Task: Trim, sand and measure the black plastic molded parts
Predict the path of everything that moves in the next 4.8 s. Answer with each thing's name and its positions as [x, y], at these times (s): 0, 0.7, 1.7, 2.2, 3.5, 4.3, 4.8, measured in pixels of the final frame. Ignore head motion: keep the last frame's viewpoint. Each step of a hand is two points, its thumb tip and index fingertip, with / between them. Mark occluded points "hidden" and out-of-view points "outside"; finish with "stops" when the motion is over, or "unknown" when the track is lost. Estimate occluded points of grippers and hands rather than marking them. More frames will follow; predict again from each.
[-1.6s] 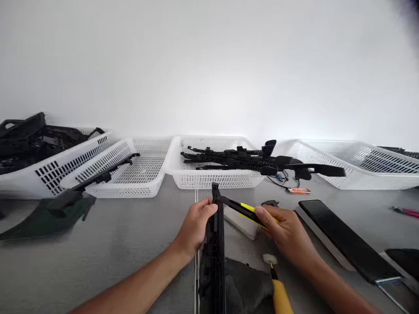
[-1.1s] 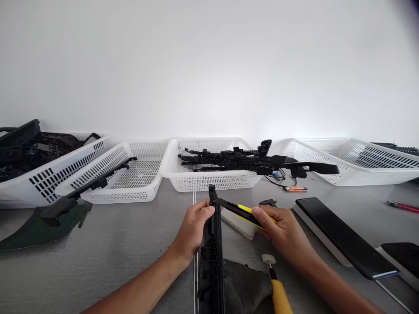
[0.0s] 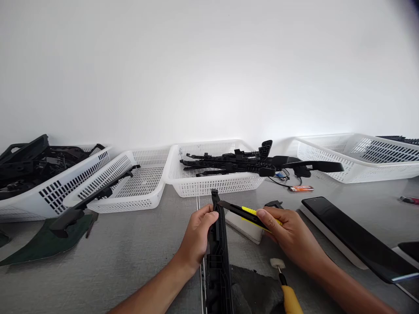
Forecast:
yellow and black utility knife: [251, 215] [251, 216] [251, 216] [251, 217] [253, 222] [258, 209] [257, 214]
left hand: [220, 211]/[216, 224] [220, 210]/[215, 223] [220, 209]/[215, 223] [220, 210]/[215, 223] [217, 203]/[210, 223] [220, 215]/[213, 232] [210, 204]/[215, 220]
right hand: [254, 209]/[273, 231] [254, 212]/[275, 234] [252, 214]/[276, 233] [255, 213]/[273, 234] [256, 216]/[278, 238] [259, 207]/[263, 223] [252, 214]/[249, 217]

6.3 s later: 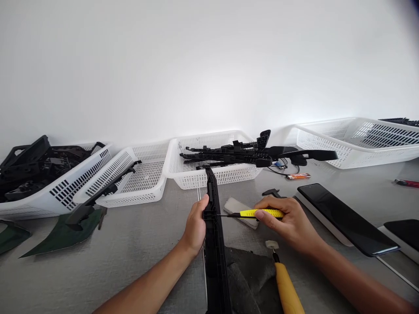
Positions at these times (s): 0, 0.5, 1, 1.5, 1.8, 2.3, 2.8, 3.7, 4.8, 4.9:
long black plastic molded part: [215, 242] [214, 237] [216, 237] [219, 238] [223, 236] [225, 236] [229, 238] [223, 237] hidden hidden
yellow and black utility knife: [253, 214] [251, 210] [246, 212] [244, 216] [244, 215] [243, 212] [246, 212] [249, 215] [250, 209] [249, 210]
right hand: [251, 209]/[253, 220] [250, 206]/[253, 218] [245, 217]/[243, 217] [243, 222]/[240, 223] [242, 220]/[243, 228] [242, 219]/[240, 223] [245, 219]/[240, 218] [249, 219]/[245, 222] [254, 210]/[244, 206] [254, 211]/[244, 207]

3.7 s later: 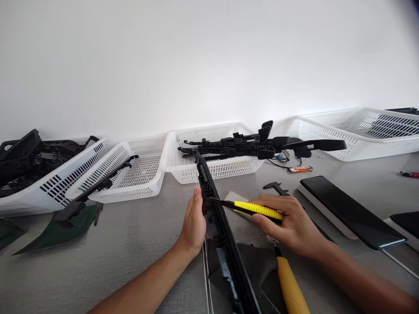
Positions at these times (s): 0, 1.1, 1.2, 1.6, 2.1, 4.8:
long black plastic molded part: [223, 232] hidden hidden [214, 227] [214, 224] hidden
right hand: [249, 213]/[246, 216] [255, 204]/[244, 200] [255, 205]/[244, 201] [253, 208]/[244, 205] [253, 205]/[244, 203] [255, 208]/[247, 207]

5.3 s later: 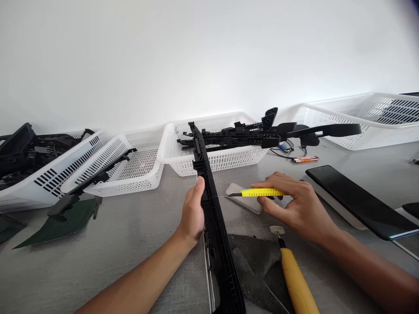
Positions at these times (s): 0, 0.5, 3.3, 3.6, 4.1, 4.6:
yellow and black utility knife: [255, 193] [255, 195] [253, 195] [256, 196] [254, 195] [256, 203]
right hand: [259, 193]/[250, 192] [261, 196]/[251, 194] [260, 197]/[251, 197] [263, 198]/[253, 199] [259, 196]/[251, 196] [266, 203]/[256, 203]

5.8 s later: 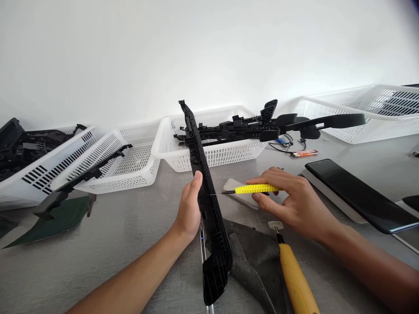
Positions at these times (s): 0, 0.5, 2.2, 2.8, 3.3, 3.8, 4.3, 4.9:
long black plastic molded part: [206, 192] [207, 192] [206, 191] [206, 190] [207, 183] [209, 175] [213, 177] [214, 181]
yellow and black utility knife: [249, 189] [254, 188] [253, 189] [252, 198] [252, 186] stops
right hand: [254, 191]/[247, 189] [263, 191]/[253, 190] [260, 191]/[252, 188] [263, 197]/[255, 198] [259, 188]/[253, 188] [258, 191]/[249, 191] [256, 193]/[247, 189] [255, 191]/[246, 187]

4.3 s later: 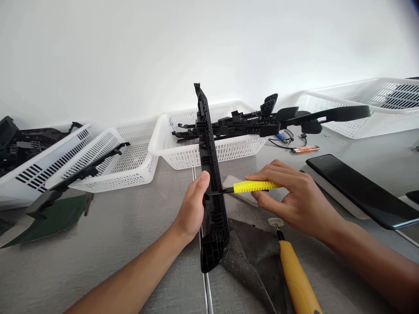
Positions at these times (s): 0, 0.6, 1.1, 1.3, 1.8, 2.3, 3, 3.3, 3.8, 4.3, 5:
long black plastic molded part: [211, 174] [213, 178] [211, 178] [208, 174] [205, 170] [202, 170] [201, 170] [198, 169] [197, 168] [197, 167] [193, 163]
left hand: [207, 169]/[219, 191] [203, 165]/[226, 185] [202, 166]/[222, 185] [203, 170]/[221, 184] [209, 171]/[219, 186] [204, 170]/[216, 188] [201, 170]/[214, 184] [199, 169]/[215, 186] [197, 169]/[212, 185] [198, 168]/[213, 186] [197, 165]/[209, 182]
right hand: [255, 189]/[246, 186] [254, 188]/[246, 183] [257, 192]/[249, 191] [259, 189]/[251, 188] [259, 187]/[251, 185] [263, 193]/[254, 191] [260, 184]/[252, 182] [260, 188]/[252, 185] [261, 185]/[252, 182] [263, 188]/[254, 187] [262, 190]/[252, 188]

